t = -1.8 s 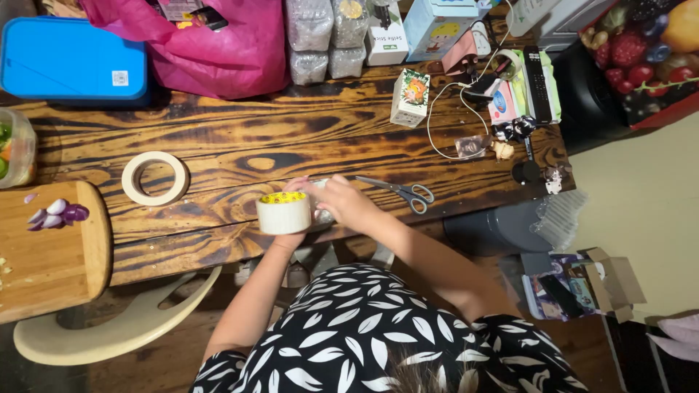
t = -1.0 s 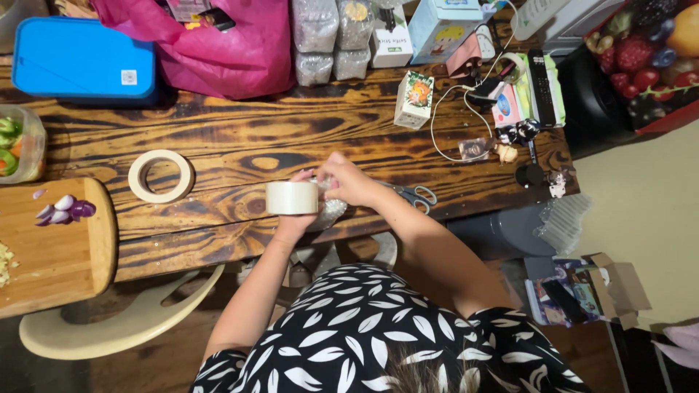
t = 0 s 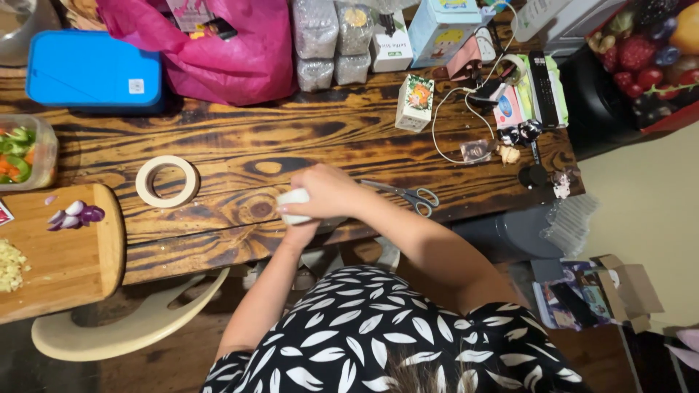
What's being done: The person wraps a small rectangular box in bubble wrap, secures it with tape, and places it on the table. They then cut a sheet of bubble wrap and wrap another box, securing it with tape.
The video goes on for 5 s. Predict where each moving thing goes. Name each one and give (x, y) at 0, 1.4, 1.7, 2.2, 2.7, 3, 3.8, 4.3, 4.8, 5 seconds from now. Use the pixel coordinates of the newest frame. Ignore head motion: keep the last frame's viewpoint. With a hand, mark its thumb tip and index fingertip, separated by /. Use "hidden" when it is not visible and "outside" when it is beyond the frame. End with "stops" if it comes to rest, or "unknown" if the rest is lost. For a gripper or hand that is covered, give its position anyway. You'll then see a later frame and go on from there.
clear packing tape roll with yellow core: (297, 204) (354, 210) (345, 199) (361, 194) (355, 201) (361, 206) (367, 197) (356, 201) (346, 204) (345, 198)
small bubble-wrapped box: (328, 219) (331, 211) (328, 210) (327, 208) (333, 203) (305, 214) (334, 209) (313, 226) (302, 243) (300, 237)
left hand: (328, 208)/(320, 187) (329, 233)/(332, 179) (334, 228)/(321, 169) (320, 229)/(305, 193) (343, 226)/(321, 185) (352, 206)/(337, 179) (339, 227)/(328, 191) (329, 203)/(318, 185) (336, 210)/(328, 194) (328, 214)/(335, 206)
right hand: (289, 211)/(305, 196) (341, 197)/(353, 201) (346, 191)/(345, 193) (348, 182)/(362, 189) (339, 188)/(352, 196) (360, 188)/(363, 197) (357, 184)/(368, 188) (328, 210)/(329, 209) (340, 186)/(351, 190) (342, 179)/(348, 180)

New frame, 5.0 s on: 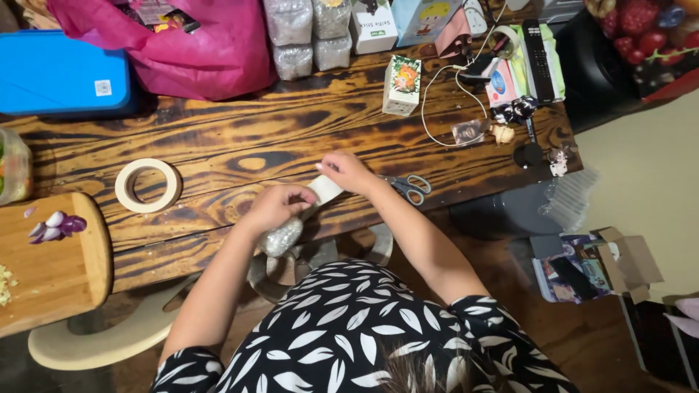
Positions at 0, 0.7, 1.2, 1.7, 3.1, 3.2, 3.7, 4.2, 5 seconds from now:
clear packing tape roll with yellow core: (324, 189) (308, 193) (310, 189) (306, 181) (276, 168) (273, 176) (277, 197) (342, 198) (335, 157)
small bubble-wrapped box: (281, 234) (275, 229) (277, 230) (276, 227) (322, 187) (321, 186) (315, 189) stops
grey-handled scissors: (402, 186) (373, 233) (335, 228) (378, 229) (398, 198) stops
left hand: (307, 208)/(314, 198) (294, 215)/(313, 191) (299, 213)/(315, 181) (298, 208)/(313, 181) (264, 159)/(259, 163) (267, 166)/(257, 170) (268, 178)/(259, 179) (306, 158)/(306, 156) (299, 137)/(300, 140)
right hand: (321, 168)/(328, 168) (393, 252)/(384, 251) (352, 245)/(349, 243) (388, 234)/(383, 230) (328, 212)/(338, 165) (329, 211)/(338, 165) (351, 188)/(343, 147) (347, 225)/(351, 210) (348, 145)/(338, 135)

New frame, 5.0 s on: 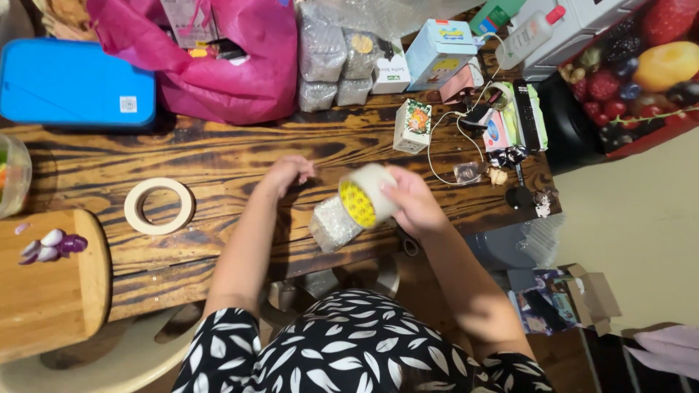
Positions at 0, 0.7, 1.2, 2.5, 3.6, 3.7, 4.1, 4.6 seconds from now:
clear packing tape roll with yellow core: (368, 195) (350, 176) (361, 193) (372, 237) (357, 221) (356, 224) (360, 220) (364, 216)
small bubble-wrapped box: (334, 223) (334, 223) (334, 223) (354, 233) (324, 223) (326, 225) (314, 213) (335, 223)
left hand: (311, 166)/(312, 169) (332, 186)/(342, 186) (320, 202)/(322, 199) (333, 257)/(373, 206) (311, 244)/(314, 189) (312, 244)/(316, 189) (333, 258)/(358, 192) (339, 239)/(328, 202)
right hand: (383, 186)/(372, 175) (360, 151)/(349, 154) (372, 170)/(358, 170) (370, 227)/(368, 229) (347, 209)/(360, 222) (347, 209)/(358, 221) (349, 211)/(354, 216) (351, 202)/(359, 211)

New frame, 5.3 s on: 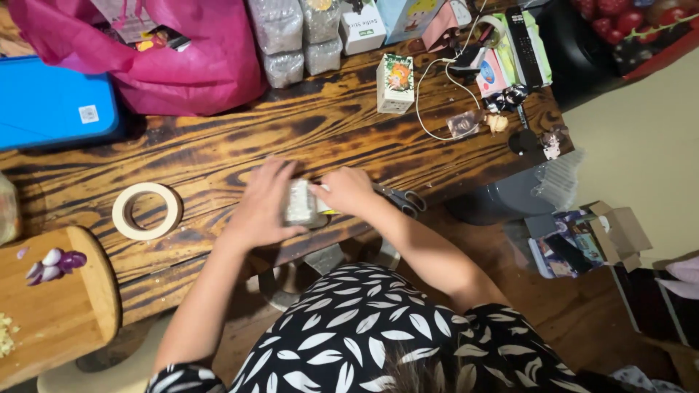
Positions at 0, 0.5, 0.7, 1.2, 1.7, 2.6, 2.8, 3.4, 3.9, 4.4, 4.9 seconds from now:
clear packing tape roll with yellow core: (329, 199) (273, 201) (314, 184) (329, 183) (344, 184) (321, 190) (324, 187) (336, 178) (341, 181) (338, 179) (339, 174)
small bubble-wrapped box: (301, 203) (273, 214) (284, 201) (294, 198) (290, 199) (291, 201) (285, 207) (292, 206) (285, 204) stops
grey-handled scissors: (398, 196) (398, 196) (398, 196) (398, 196) (398, 196) (398, 196) (398, 196) (398, 196) (398, 196) (400, 209) (351, 236)
left hand: (300, 228)/(289, 166) (273, 225)/(262, 184) (285, 219)/(267, 188) (292, 221)/(274, 184) (330, 213)/(322, 158) (296, 217)/(276, 183) (305, 172)/(297, 165) (318, 184)/(330, 168) (307, 188)/(323, 183) (302, 193)/(326, 179) (305, 193)/(325, 175)
right hand: (311, 188)/(324, 189) (272, 192)/(280, 198) (301, 181)/(313, 176) (313, 168)/(322, 169) (334, 168)/(342, 176) (304, 176)/(317, 182) (299, 179)/(301, 182) (330, 164)/(336, 168) (403, 182)/(399, 173) (401, 226)/(407, 219) (367, 248)/(356, 245)

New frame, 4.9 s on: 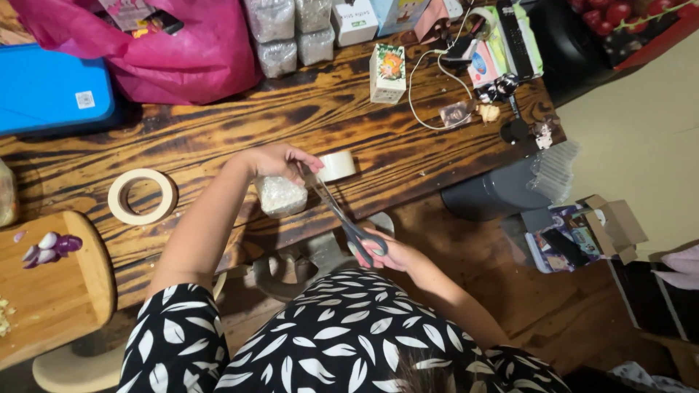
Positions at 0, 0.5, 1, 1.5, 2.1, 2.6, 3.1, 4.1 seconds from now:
clear packing tape roll with yellow core: (335, 166) (328, 164) (320, 161) (312, 158) (247, 119) (238, 168) (246, 150) (274, 130)
small bubble-wrapped box: (282, 193) (282, 193) (282, 193) (282, 193) (276, 189) (287, 96) (302, 91) (302, 91)
grey-handled scissors: (344, 221) (327, 212) (330, 211) (397, 179) stops
left hand: (301, 185)/(321, 167) (298, 184)/(316, 168) (295, 189)/(313, 169) (299, 178)/(311, 165) (225, 139)/(244, 135) (220, 187)/(222, 187) (224, 218)/(216, 220) (283, 215)/(286, 212)
right hand: (364, 240)/(352, 237) (335, 230)/(332, 229) (339, 232)/(339, 231) (325, 202)/(330, 174) (287, 213)/(280, 165) (273, 115)/(259, 91) (262, 163)/(265, 156) (384, 83)/(384, 46)

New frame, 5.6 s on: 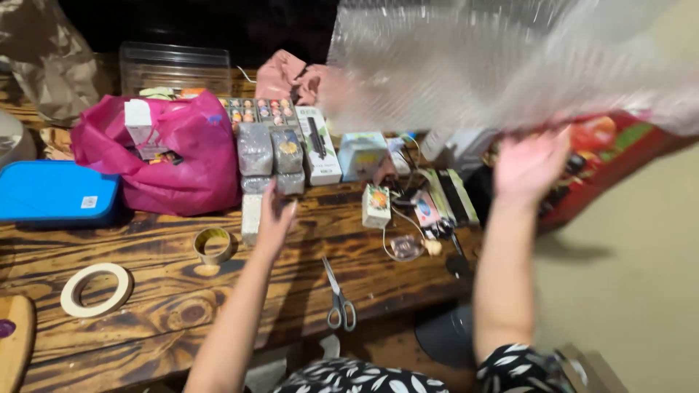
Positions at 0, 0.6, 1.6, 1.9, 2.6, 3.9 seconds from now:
grey-handled scissors: (337, 298) (337, 298) (337, 298) (337, 298) (337, 298) (391, 332)
sheet of bubble wrap: (481, 71) (323, 276) (294, 317) (286, 319) (273, 315) (255, 314)
left hand: (290, 210)/(273, 188) (312, 280)/(296, 248) (174, 343)/(174, 347) (178, 332)/(178, 334) (177, 322)/(166, 332) (225, 339)/(212, 327)
right hand: (570, 134)/(557, 112) (411, 317)/(393, 349) (420, 296)/(427, 267) (396, 288)/(395, 287) (382, 282)/(392, 280) (401, 345)/(409, 341)

